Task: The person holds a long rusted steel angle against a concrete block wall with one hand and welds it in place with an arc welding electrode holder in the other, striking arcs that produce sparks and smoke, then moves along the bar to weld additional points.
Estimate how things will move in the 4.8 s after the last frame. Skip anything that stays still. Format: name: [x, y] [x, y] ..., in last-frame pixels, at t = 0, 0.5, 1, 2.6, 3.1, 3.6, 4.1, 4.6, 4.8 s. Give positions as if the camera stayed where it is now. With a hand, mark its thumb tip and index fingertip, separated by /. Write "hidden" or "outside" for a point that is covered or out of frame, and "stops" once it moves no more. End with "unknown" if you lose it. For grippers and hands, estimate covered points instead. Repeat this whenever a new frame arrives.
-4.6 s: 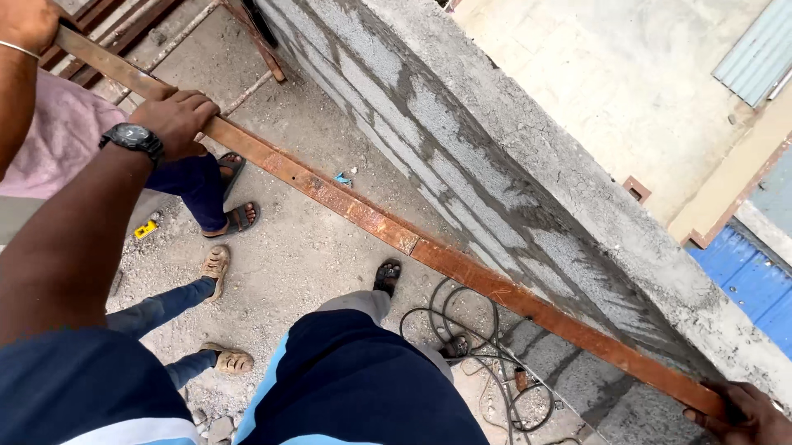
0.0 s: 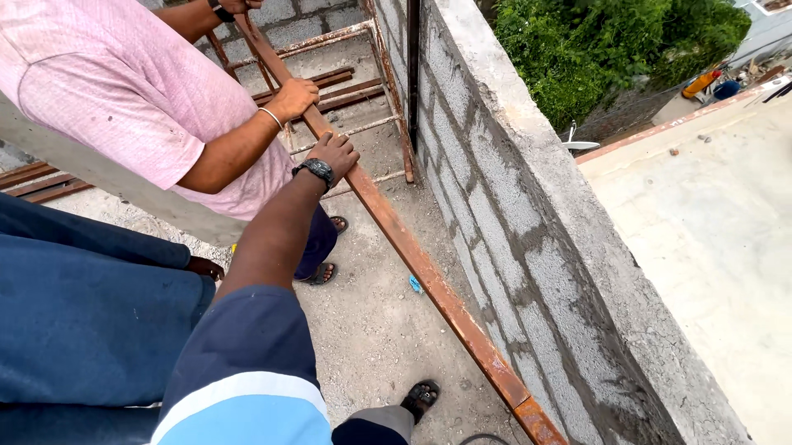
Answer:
long rusted steel bar: [398, 237] [383, 235] [452, 314] hidden hidden [559, 352] [568, 364] [557, 370] [553, 380]
left hand: [342, 165]/[355, 154] [332, 170]/[341, 161] [332, 147]/[348, 122] unknown

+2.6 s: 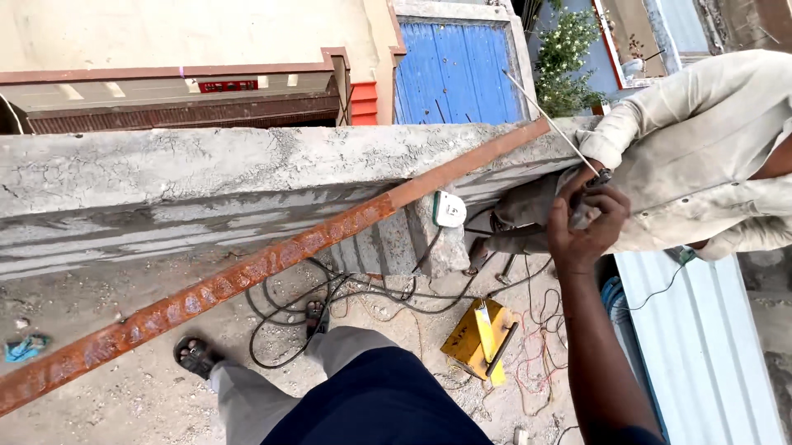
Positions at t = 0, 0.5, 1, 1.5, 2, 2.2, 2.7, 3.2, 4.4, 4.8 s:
long rusted steel bar: hidden hidden [256, 220] [191, 268] [186, 287] [196, 295] [192, 304] [186, 306] [176, 304] [166, 308]
black welding electrode holder with rod: [592, 192] [631, 214] [647, 339] outside outside outside outside outside outside outside
right hand: [560, 200]/[590, 199] [607, 233]/[641, 217] [645, 337]/[668, 320] outside outside outside outside outside outside outside

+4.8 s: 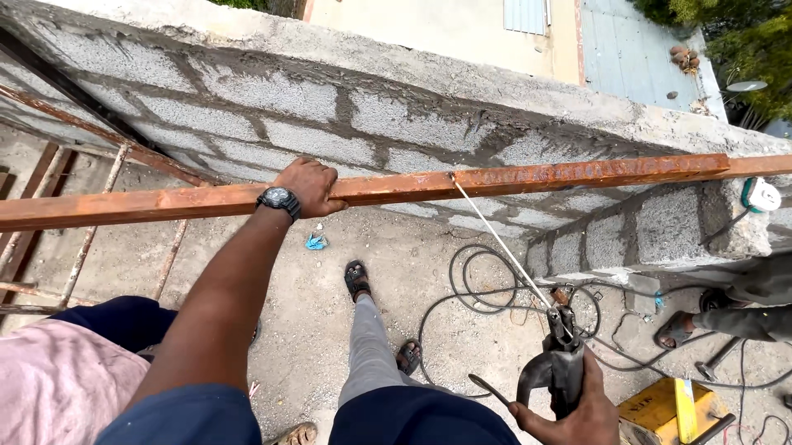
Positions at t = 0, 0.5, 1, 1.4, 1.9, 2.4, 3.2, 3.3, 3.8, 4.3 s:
black welding electrode holder with rod: [562, 367] [556, 363] [547, 366] [557, 369] [549, 366] [542, 362] [543, 360] [543, 359] [549, 363] [544, 357]
right hand: [517, 402]/[582, 341] [508, 395]/[568, 337] [504, 392]/[560, 334] [507, 396]/[563, 345] [501, 400]/[558, 343] [495, 396]/[553, 336] [493, 389]/[558, 331] [495, 391]/[556, 333] [498, 395]/[562, 339] [495, 390]/[558, 327]

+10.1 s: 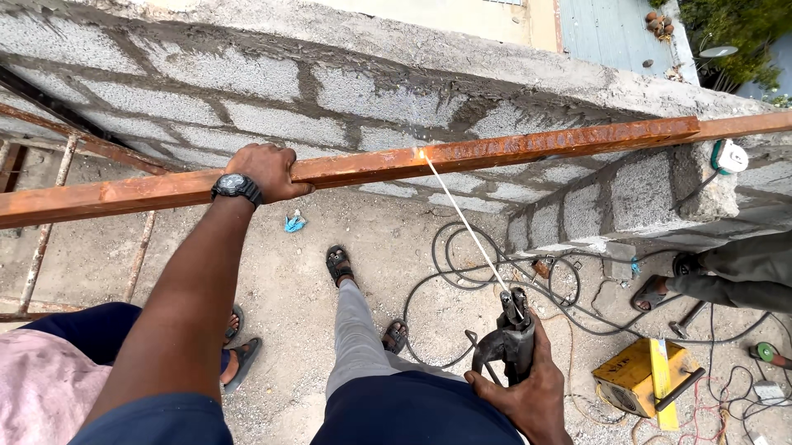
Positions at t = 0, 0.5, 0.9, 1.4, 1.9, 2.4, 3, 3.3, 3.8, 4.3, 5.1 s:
right hand: [472, 376]/[532, 309] [470, 379]/[532, 309] [468, 375]/[530, 306] [470, 372]/[531, 312] [467, 376]/[529, 307] [468, 374]/[528, 305] [462, 373]/[526, 305] [462, 375]/[525, 309] [462, 377]/[526, 311] [461, 380]/[523, 312] [469, 364]/[521, 335]

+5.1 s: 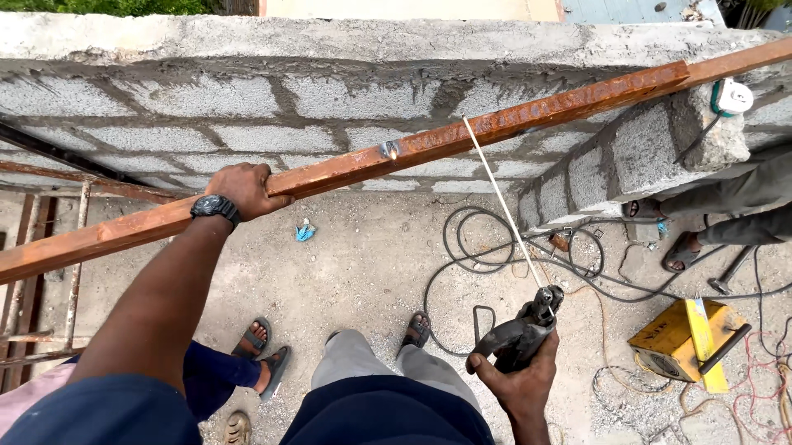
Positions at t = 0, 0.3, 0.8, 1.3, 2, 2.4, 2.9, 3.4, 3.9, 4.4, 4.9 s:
long rusted steel bar: [377, 159] [384, 146] [370, 146] [372, 136] [372, 133] [372, 131] stops
black welding electrode holder with rod: [522, 334] [500, 358] [414, 356] [376, 332] [377, 324] [374, 320] [379, 325] [376, 319] stops
left hand: [291, 203]/[262, 185] [299, 194]/[274, 171] [308, 194]/[291, 181] [315, 182]/[291, 175] [313, 179]/[284, 176] [313, 179]/[283, 174] [310, 176]/[278, 174] [308, 174]/[295, 174] [312, 173]/[282, 171] stops
right hand: [474, 354]/[525, 317] [474, 365]/[513, 340] [387, 352]/[423, 343] [346, 327]/[385, 317] [346, 320]/[382, 312] [345, 316]/[380, 306] [349, 321]/[388, 309] [347, 316]/[382, 305] stops

